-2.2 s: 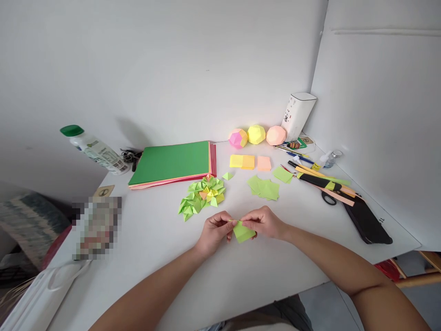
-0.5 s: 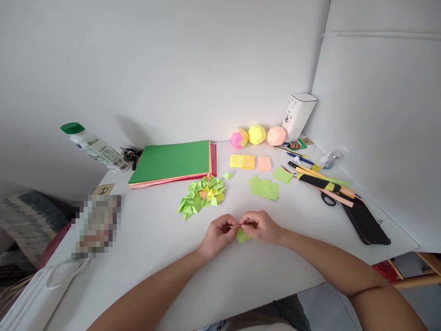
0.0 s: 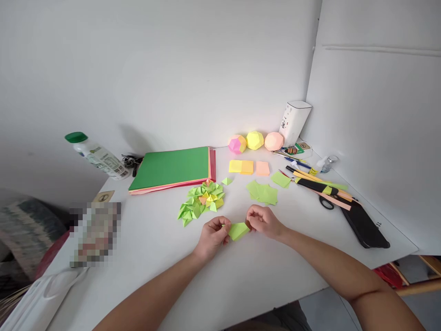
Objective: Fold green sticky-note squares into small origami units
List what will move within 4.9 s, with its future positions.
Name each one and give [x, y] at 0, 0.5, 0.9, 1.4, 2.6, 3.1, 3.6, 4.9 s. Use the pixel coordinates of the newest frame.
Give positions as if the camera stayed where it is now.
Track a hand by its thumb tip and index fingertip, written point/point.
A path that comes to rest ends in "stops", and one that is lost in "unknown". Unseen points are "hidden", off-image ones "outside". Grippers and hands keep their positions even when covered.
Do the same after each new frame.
left hand: [233, 223]/[229, 228] [227, 216]/[225, 221] [236, 226]/[229, 218] [236, 230]/[230, 223] [238, 233]/[239, 218] [238, 233]/[244, 230] [239, 234]/[243, 240] [239, 236]/[236, 247]
right hand: [247, 223]/[248, 224] [243, 224]/[245, 229] [243, 220]/[239, 219] [241, 228]/[236, 222] [242, 229]/[247, 230] [242, 228]/[241, 224] [242, 227]/[242, 226] [242, 228]/[243, 227]

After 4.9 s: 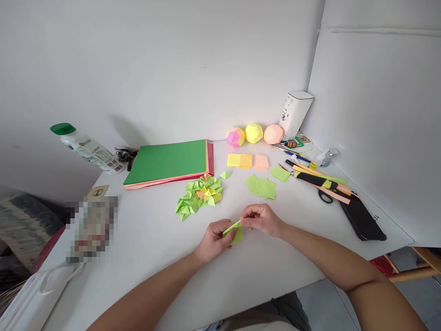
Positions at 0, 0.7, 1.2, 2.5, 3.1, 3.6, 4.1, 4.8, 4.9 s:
left hand: [238, 230]/[235, 241] [239, 230]/[237, 239] [236, 224]/[237, 227] [228, 217]/[230, 228] [237, 226]/[234, 230] [235, 224]/[233, 226] [232, 220]/[228, 226] [236, 226]/[237, 222] [236, 227]/[237, 219]
right hand: [241, 223]/[242, 222] [242, 226]/[236, 222] [241, 223]/[236, 223] [240, 223]/[240, 228] [240, 227]/[241, 229] [246, 223]/[246, 227] [249, 214]/[250, 218] [240, 222]/[235, 218] [240, 223]/[234, 216]

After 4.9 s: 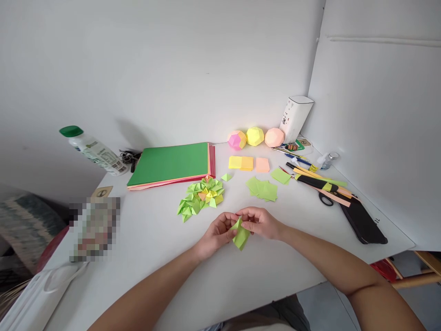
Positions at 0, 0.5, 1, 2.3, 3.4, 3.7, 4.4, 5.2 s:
green sticky-note square: [240, 234] [238, 222] [238, 225] [240, 223] [238, 226] stops
left hand: [238, 229]/[238, 221] [236, 226]/[238, 215] [235, 224]/[230, 222] [240, 227]/[244, 218] [240, 225]/[251, 222] stops
right hand: [242, 224]/[235, 217] [242, 221]/[246, 224] [241, 228]/[247, 227] [242, 222]/[250, 226] [243, 221]/[241, 218] [242, 219]/[241, 217] [243, 219]/[244, 219] [243, 217]/[244, 220]

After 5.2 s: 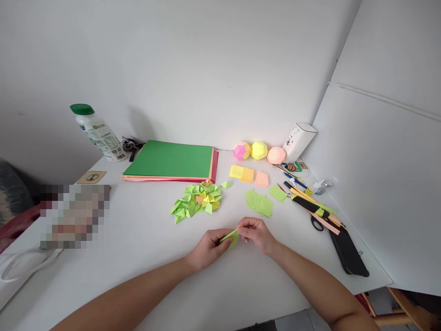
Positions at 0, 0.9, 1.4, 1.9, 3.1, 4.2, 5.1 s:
left hand: [235, 238]/[244, 237] [234, 237]/[242, 236] [237, 238]/[245, 239] [236, 235]/[244, 238] [233, 232]/[240, 235] [233, 231]/[240, 234] [234, 237]/[235, 231]

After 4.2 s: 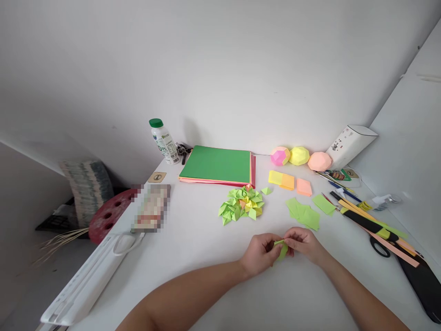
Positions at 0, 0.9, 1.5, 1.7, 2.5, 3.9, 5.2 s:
green sticky-note square: [282, 248] [283, 246] [284, 247] [283, 246] [282, 252] [283, 257] [281, 257]
left hand: [284, 244]/[290, 248] [284, 250]/[282, 244] [283, 250]/[284, 245] [282, 247]/[282, 241] [281, 247]/[280, 243] [285, 250]/[279, 255] [284, 250]/[278, 255]
right hand: [285, 240]/[285, 243] [289, 241]/[287, 243] [288, 241]/[286, 244] [287, 241]/[285, 242] [287, 251]/[278, 243] [286, 255]/[278, 249] [286, 252]/[285, 254]

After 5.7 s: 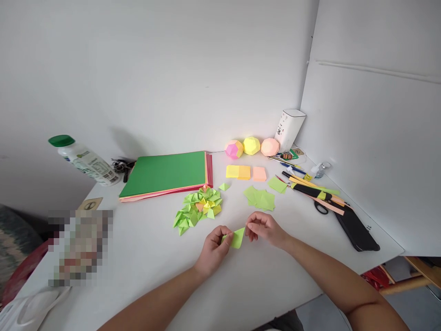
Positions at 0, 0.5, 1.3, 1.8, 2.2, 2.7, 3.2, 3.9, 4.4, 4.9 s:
green sticky-note square: [236, 238] [237, 241] [236, 241] [235, 245] [240, 242] [241, 244] [239, 239] [242, 246] [239, 239] [239, 238]
left hand: [233, 233]/[230, 240] [236, 237]/[234, 244] [234, 237]/[231, 245] [237, 241]/[235, 248] [234, 237]/[231, 245] [237, 241]/[233, 249] [233, 235]/[230, 243] [237, 241]/[235, 248] [232, 234]/[230, 240] [230, 232]/[228, 240]
right hand: [248, 226]/[249, 227] [245, 234]/[248, 238] [247, 225]/[249, 234] [242, 241]/[243, 244] [246, 237]/[248, 239] [247, 241]/[248, 244] [247, 234]/[245, 234] [245, 243]/[246, 244] [250, 235]/[252, 236] [251, 224]/[253, 228]

